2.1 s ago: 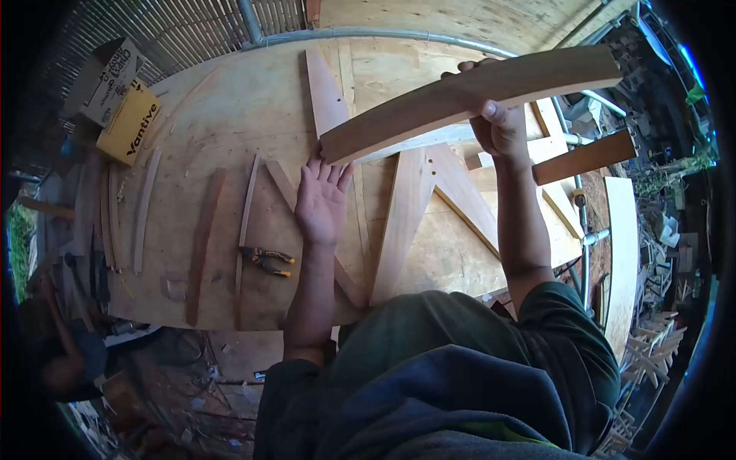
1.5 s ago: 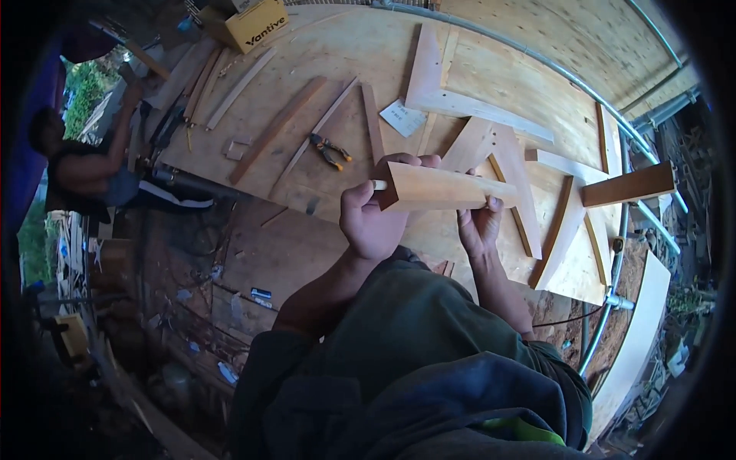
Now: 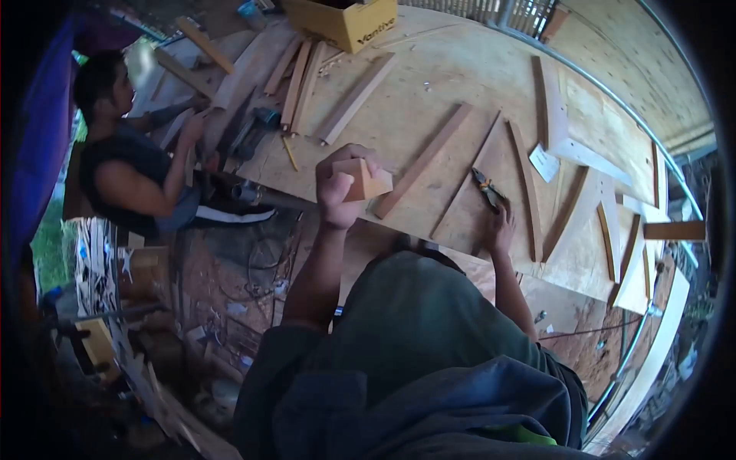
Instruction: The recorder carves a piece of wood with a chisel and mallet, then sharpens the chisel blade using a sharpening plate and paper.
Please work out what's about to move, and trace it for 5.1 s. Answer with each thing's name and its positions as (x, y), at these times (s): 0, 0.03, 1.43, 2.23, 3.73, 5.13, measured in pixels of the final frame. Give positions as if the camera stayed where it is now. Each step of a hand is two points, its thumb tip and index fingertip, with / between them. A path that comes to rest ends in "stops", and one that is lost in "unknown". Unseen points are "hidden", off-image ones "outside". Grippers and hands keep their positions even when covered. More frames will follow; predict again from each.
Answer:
curved wooden piece with dowel ends: (366, 181) (363, 185) (340, 127) (323, 118) (347, 116) (338, 110)
orange-handled chisel: hidden hidden (201, 150) (213, 81) (312, 15) (294, 19)
left hand: (335, 177)/(369, 171) (338, 183)/(370, 175) (223, 150)/(219, 151) (225, 91)/(217, 78) (327, 53)/outside (311, 55)/outside
right hand: (489, 214)/(498, 201) (487, 213)/(496, 200) (367, 85)/(367, 68) (336, 101)/(327, 73) (363, 88)/(347, 73) (354, 84)/(336, 75)

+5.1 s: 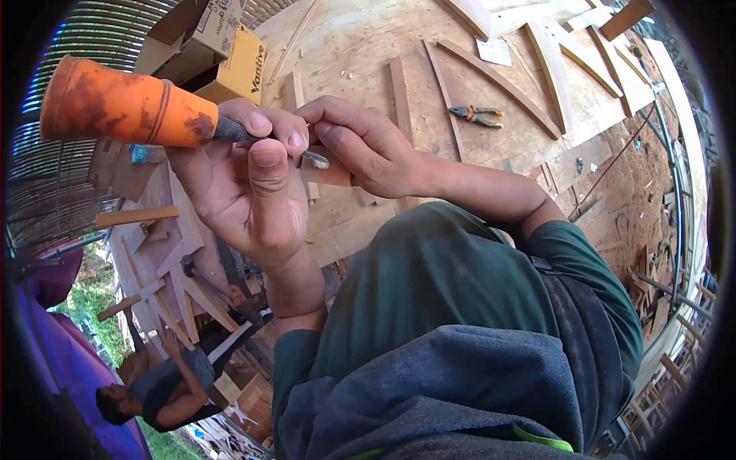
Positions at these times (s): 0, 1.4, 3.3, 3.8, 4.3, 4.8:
curved wooden piece with dowel ends: (330, 170) (364, 149) (343, 198) (311, 197) (294, 182) (248, 205)
orange-handled chisel: (198, 122) (230, 91) (236, 76) (213, 159) (208, 136) (143, 213)
black rubber mallet: hidden hidden (192, 285) (192, 285) (204, 286) (237, 177)
left hand: (265, 152)/(160, 95) (287, 119)/(293, 99) (377, 65)/(381, 48) (201, 227)/(199, 224) (228, 293)/(224, 301) (267, 220)/(258, 227)
right hand: (323, 129)/(293, 135) (458, 117)/(463, 101) unknown

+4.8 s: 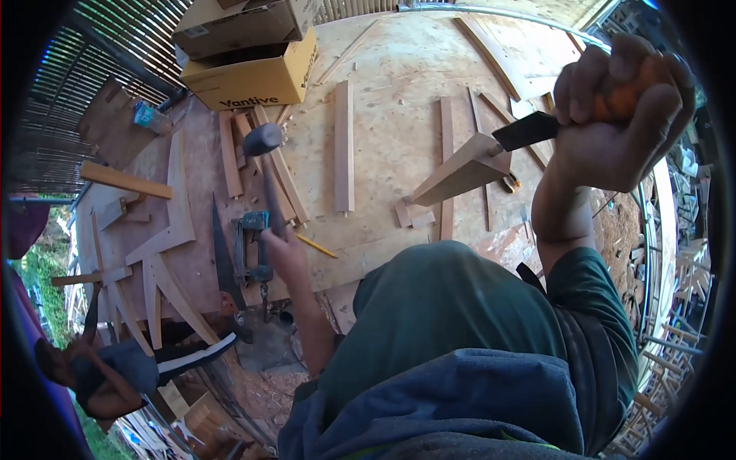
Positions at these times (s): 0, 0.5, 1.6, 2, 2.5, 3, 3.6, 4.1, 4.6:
curved wooden piece with dowel ends: (460, 172) (597, 190) (506, 151) (514, 150) (504, 154) (507, 154) (510, 157) (513, 162) (504, 164)
orange-handled chisel: (566, 117) hidden (451, 66) (467, 60) (460, 24) (472, 34) (482, 41) (489, 46) (483, 39)
black rubber mallet: (269, 172) (389, 178) (389, 140) (425, 70) (593, 68) (583, 83) (603, 91) (657, 111) (701, 138)
left hand: (287, 228)/(274, 234) (381, 185)/(365, 176) (494, 113)/(476, 118) (501, 112)/(489, 123) (481, 79)/(479, 92) (492, 85)/(483, 101) (500, 90)/(492, 102) (507, 96)/(493, 110) (497, 89)/(490, 103)
right hand: (677, 125)/(665, 55) (632, 41)/outside (368, 151)/(374, 164) (403, 75)/(402, 84) (539, 52)/(538, 52) (543, 96)/(535, 78) (571, 98)/(556, 69) unknown

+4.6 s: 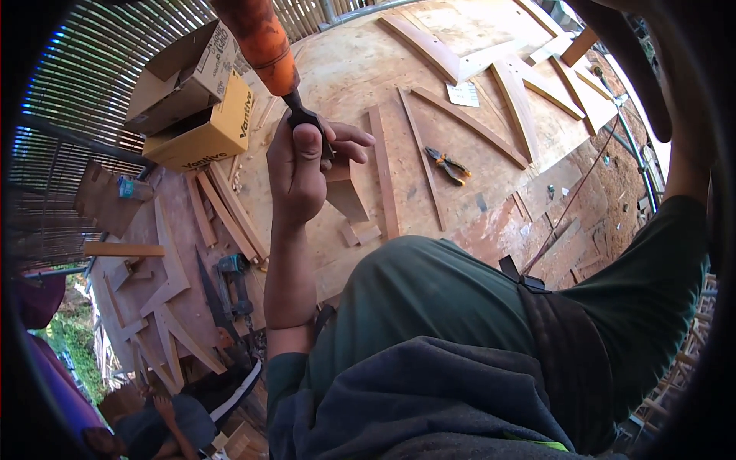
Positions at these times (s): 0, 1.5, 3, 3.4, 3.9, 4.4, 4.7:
curved wooden piece with dowel ends: (344, 193) (318, 232) (338, 217) (313, 199) (338, 191) (339, 191) (328, 189)
orange-handled chisel: (282, 80) (193, 204) (321, 119) (391, 131) (428, 173) (385, 174) (370, 174)
black rubber mallet: (621, 44) (358, 151) (370, 150) stops
left hand: (303, 127)/(323, 134) (227, 225)/(269, 199) (312, 154)/(329, 156) (346, 191)/(283, 162) (367, 195)/(354, 180) (378, 191)/(357, 165) (362, 186)/(347, 172)

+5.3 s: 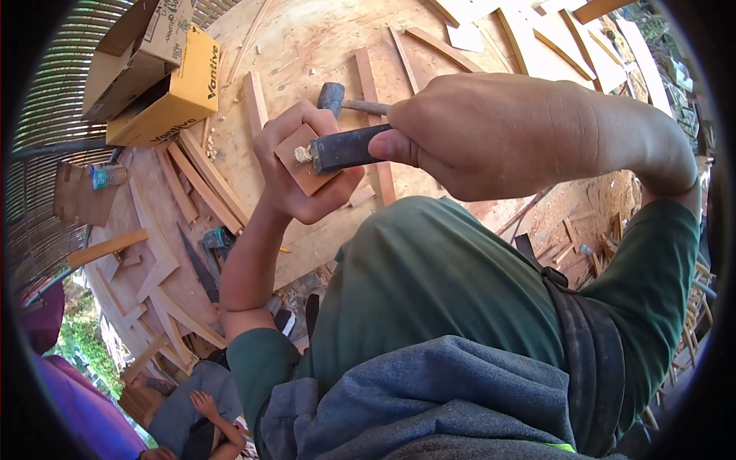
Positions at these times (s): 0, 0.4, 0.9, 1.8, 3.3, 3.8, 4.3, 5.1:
curved wooden piece with dowel ends: (306, 163) (305, 169) (309, 171) (309, 176) (309, 184) (319, 183) (315, 185) (298, 169)
orange-handled chisel: (361, 146) (360, 156) (363, 157) (356, 166) (341, 159) (365, 160) (356, 163) (339, 148)
left hand: (350, 162)/(332, 140) (355, 170)/(338, 140) (354, 174)/(342, 131) (353, 176)/(331, 157) (343, 183)/(323, 163) (336, 200)/(311, 146) (358, 180)/(342, 154) (343, 159)/(323, 145)
right hand: (380, 152)/(426, 149) (374, 158)/(419, 170) (377, 167)/(420, 173) (371, 178)/(403, 186) (349, 158)/(392, 167) (377, 155)/(401, 156) (379, 168)/(416, 145) (352, 153)/(400, 137)

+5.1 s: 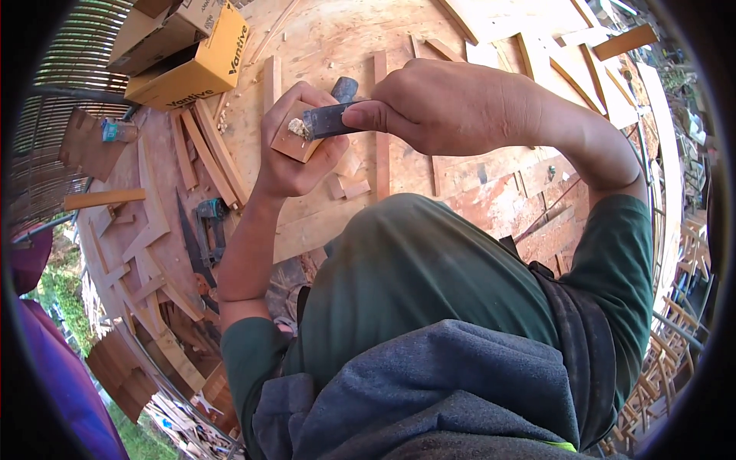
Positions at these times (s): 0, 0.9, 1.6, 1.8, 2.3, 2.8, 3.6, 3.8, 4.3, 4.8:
curved wooden piece with dowel ends: (299, 136) (319, 125) (315, 157) (313, 159) (262, 199) (341, 143) (381, 157) stops
orange-handled chisel: (338, 120) (356, 91) (389, 115) (385, 120) (379, 115) (379, 149) (402, 171) (400, 175) stops
yellow Vantive cardboard box: (190, 69) (190, 69) (190, 69) (190, 69) (190, 69) (190, 69) (179, 93) (183, 102) (170, 87) (178, 80)
brown cardboard box: (164, 32) (164, 32) (164, 32) (164, 32) (164, 32) (164, 32) (164, 32) (164, 32) (152, 54) (143, 45)
left hand: (342, 134)/(326, 118) (355, 130)/(344, 109) (320, 127)/(313, 102) (321, 123)/(321, 119) (209, 165)/(237, 172) (164, 102)/(172, 101) (189, 99)/(176, 98) (196, 100)/(183, 101) (175, 82)/(140, 66) (189, 105)/(178, 107)
right hand: (348, 122)/(397, 122) (355, 79)/(405, 128) (371, 142)/(406, 143) (372, 148)/(403, 144) (370, 181)/(371, 133) (364, 182)/(385, 161) (386, 193)/(406, 184) (384, 194)/(406, 187) stops

